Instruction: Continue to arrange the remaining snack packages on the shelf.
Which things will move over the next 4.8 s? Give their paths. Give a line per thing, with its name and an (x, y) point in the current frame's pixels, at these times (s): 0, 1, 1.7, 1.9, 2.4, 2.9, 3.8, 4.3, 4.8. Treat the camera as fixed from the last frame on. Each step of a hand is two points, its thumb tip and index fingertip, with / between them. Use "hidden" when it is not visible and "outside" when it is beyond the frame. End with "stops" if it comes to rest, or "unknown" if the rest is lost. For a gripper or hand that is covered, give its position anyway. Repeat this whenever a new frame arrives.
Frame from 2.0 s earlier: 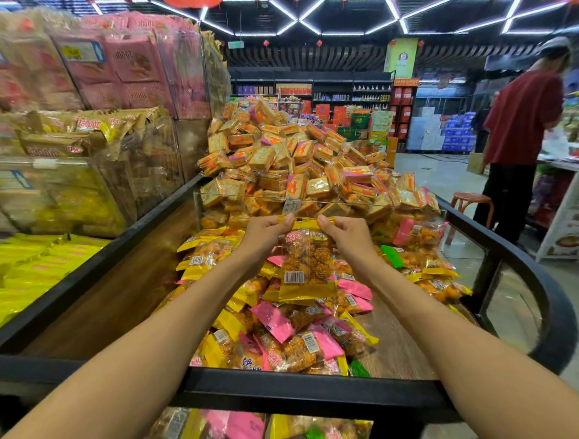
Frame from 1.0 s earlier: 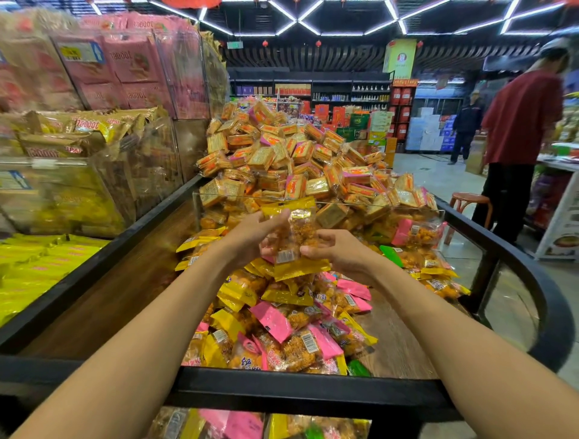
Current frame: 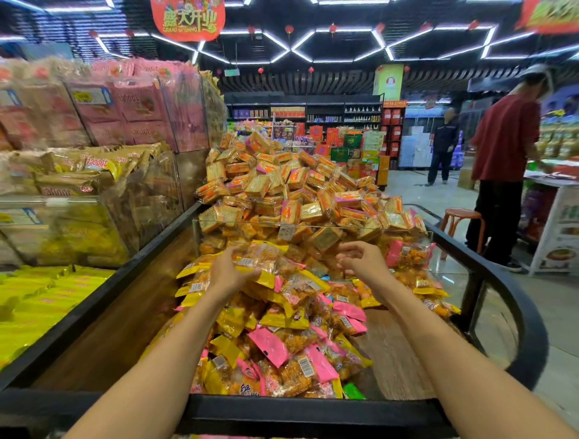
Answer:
yellow-edged snack packet: (259, 265) (269, 276) (269, 276) (269, 276) hidden hidden hidden hidden hidden
yellow-edged snack packet: hidden (466, 358) (459, 353) (416, 315) (294, 264) (297, 268) (295, 280) (287, 278) (288, 265)
left hand: (262, 267)/(240, 249) (423, 301)/(405, 315) (465, 347)/(441, 336) (419, 306)/(412, 313) (292, 257)/(289, 259) (301, 259)/(297, 257) (287, 250)/(289, 260) (274, 246)/(280, 255) (294, 262)/(277, 257)
right hand: (341, 260)/(339, 249) (485, 297)/(483, 295) (484, 302)/(479, 301) (466, 295)/(460, 292) (316, 249)/(324, 249) (309, 240)/(310, 256) (306, 255)/(307, 263) (289, 275)/(292, 271) (296, 293)/(293, 274)

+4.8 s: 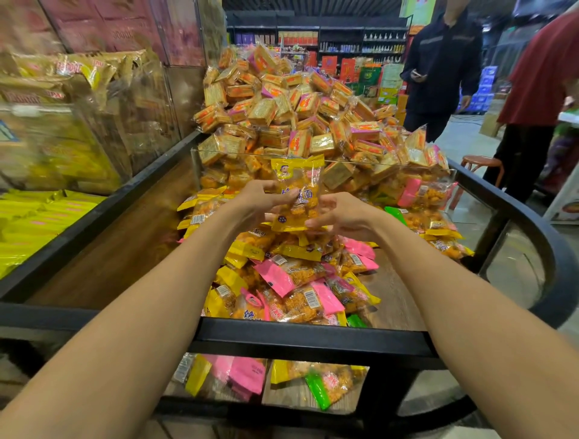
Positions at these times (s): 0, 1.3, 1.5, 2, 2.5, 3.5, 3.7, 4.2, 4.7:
yellow-edged snack packet: (296, 194) (303, 201) (305, 204) (293, 192) (268, 205) (256, 226) stops
left hand: (303, 191)/(284, 189) (293, 171)/(302, 187) (294, 168)/(302, 185) (291, 158)/(289, 182) (272, 199)/(252, 191) (352, 195)/(341, 188) (405, 204)/(389, 202) (419, 220)/(402, 217) (420, 222)/(401, 208)
right hand: (304, 225)/(301, 207) (316, 176)/(317, 185) (321, 174)/(318, 185) (299, 218)/(308, 200) (341, 195)/(343, 184) (488, 225)/(485, 222) (508, 228)/(504, 226) (516, 227)/(511, 236) (518, 231)/(515, 240)

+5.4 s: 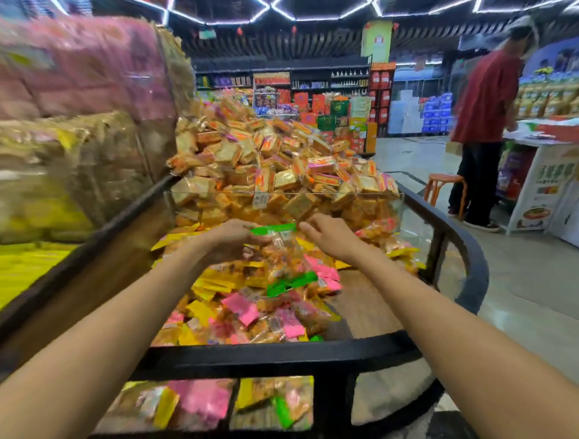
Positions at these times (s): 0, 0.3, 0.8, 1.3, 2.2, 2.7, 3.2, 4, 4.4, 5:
green-edged snack packet: (283, 260) (271, 264) (271, 250) (270, 251) (267, 226) (272, 220) (260, 226) (266, 245) (259, 243) (267, 221)
left hand: (271, 242)/(275, 237) (261, 248)/(263, 241) (260, 223)/(262, 229) (257, 218)/(261, 230) (258, 253)/(256, 236) (259, 219)/(252, 220) (262, 218)/(265, 229) (259, 216)/(263, 225) (248, 209)/(247, 225) (258, 254)/(254, 231)
right hand: (300, 223)/(309, 232) (273, 233)/(283, 246) (278, 218)/(281, 228) (280, 217)/(280, 227) (259, 261)/(279, 236) (278, 250)/(282, 218) (278, 214)/(279, 212) (276, 216)/(272, 225) (253, 234)/(258, 236) (258, 255)/(273, 231)

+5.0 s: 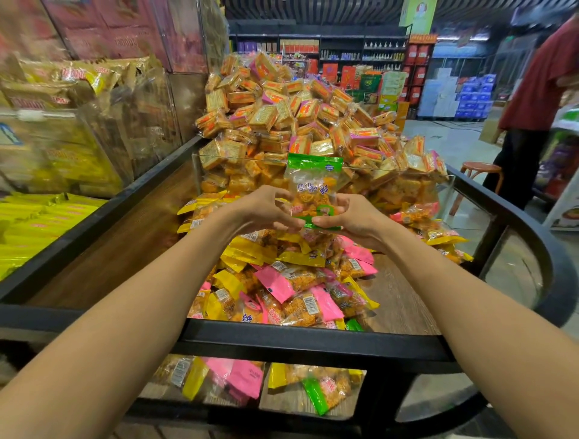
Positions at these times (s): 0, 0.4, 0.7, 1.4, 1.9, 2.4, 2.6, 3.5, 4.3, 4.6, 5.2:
green-edged snack packet: (314, 191) (306, 196) (298, 225) (286, 247) (280, 250) stops
yellow snack packet with blue lettering: hidden hidden hidden (383, 234) (383, 234) (385, 234) (383, 235) (391, 202) (315, 210) (313, 213) (314, 222)
left hand: (301, 226)/(294, 202) (307, 200)/(298, 200) (299, 225)/(285, 198) (289, 236)/(270, 226) (377, 214)/(367, 204) (396, 240)/(369, 241) (390, 229)/(368, 238) (393, 202)/(375, 182) (317, 197)/(298, 179) (314, 192)/(309, 193) (300, 175)/(302, 193)
right hand: (303, 228)/(315, 204) (308, 230)/(311, 206) (336, 187)/(343, 184) (407, 216)/(406, 217) (489, 237)/(486, 241) (492, 233)/(492, 250) (491, 233)/(491, 250) (487, 237)/(485, 238) (326, 189)/(324, 190) (322, 181)/(317, 198) (326, 181)/(321, 196)

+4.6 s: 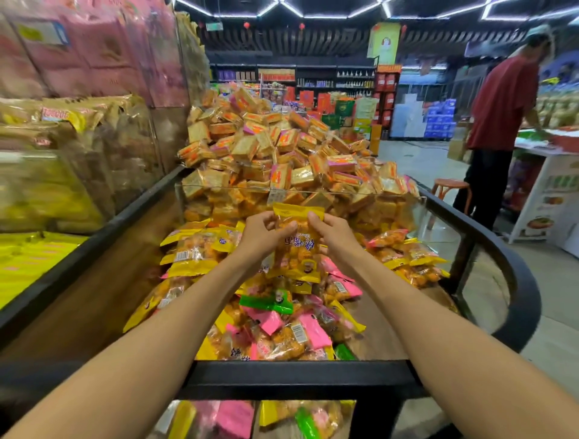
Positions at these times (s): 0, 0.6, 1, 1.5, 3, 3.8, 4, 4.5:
yellow snack packet with blue lettering: (297, 242) (298, 249) (294, 245) (283, 222) (300, 232) (296, 247) (297, 248) (277, 237)
left hand: (296, 221)/(292, 223) (283, 205)/(285, 222) (276, 206)/(272, 224) (281, 204)/(277, 211) (299, 221)/(302, 230) (283, 205)/(286, 220) (290, 206)/(290, 219) (263, 194)/(250, 214)
right hand: (304, 211)/(300, 226) (307, 210)/(304, 225) (303, 208)/(299, 224) (290, 253)/(286, 240) (307, 207)/(311, 227) (301, 206)/(302, 226) (303, 205)/(299, 221) (285, 277)/(290, 241)

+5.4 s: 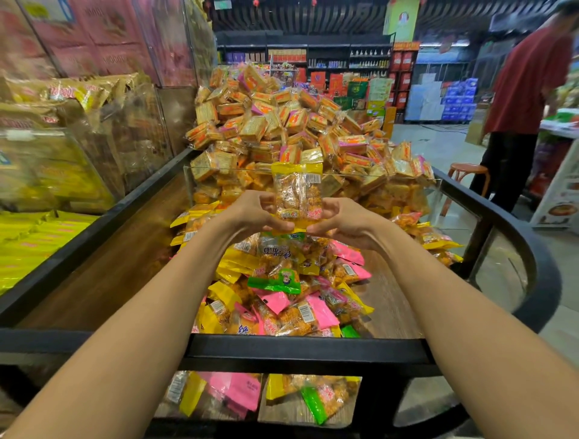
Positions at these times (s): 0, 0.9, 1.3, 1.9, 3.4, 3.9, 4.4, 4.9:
yellow snack packet with blue lettering: (298, 196) (275, 227) (279, 232) (264, 234) hidden hidden hidden hidden
pink-edged snack packet: (407, 219) (407, 219) (407, 219) (407, 219) (299, 215) (319, 219) (319, 229) (313, 229)
left hand: (294, 228)/(275, 197) (270, 216)/(252, 215) (266, 220)/(255, 223) (391, 216)/(380, 210) (300, 218)/(299, 212) (322, 199)/(316, 210) (303, 190)/(307, 201) (298, 191)/(302, 199)
right hand: (306, 235)/(307, 208) (333, 220)/(342, 233) (403, 229)/(411, 240) (479, 238)/(475, 243) (317, 218)/(322, 217) (331, 193)/(325, 206) (323, 191)/(315, 202) (322, 191)/(313, 198)

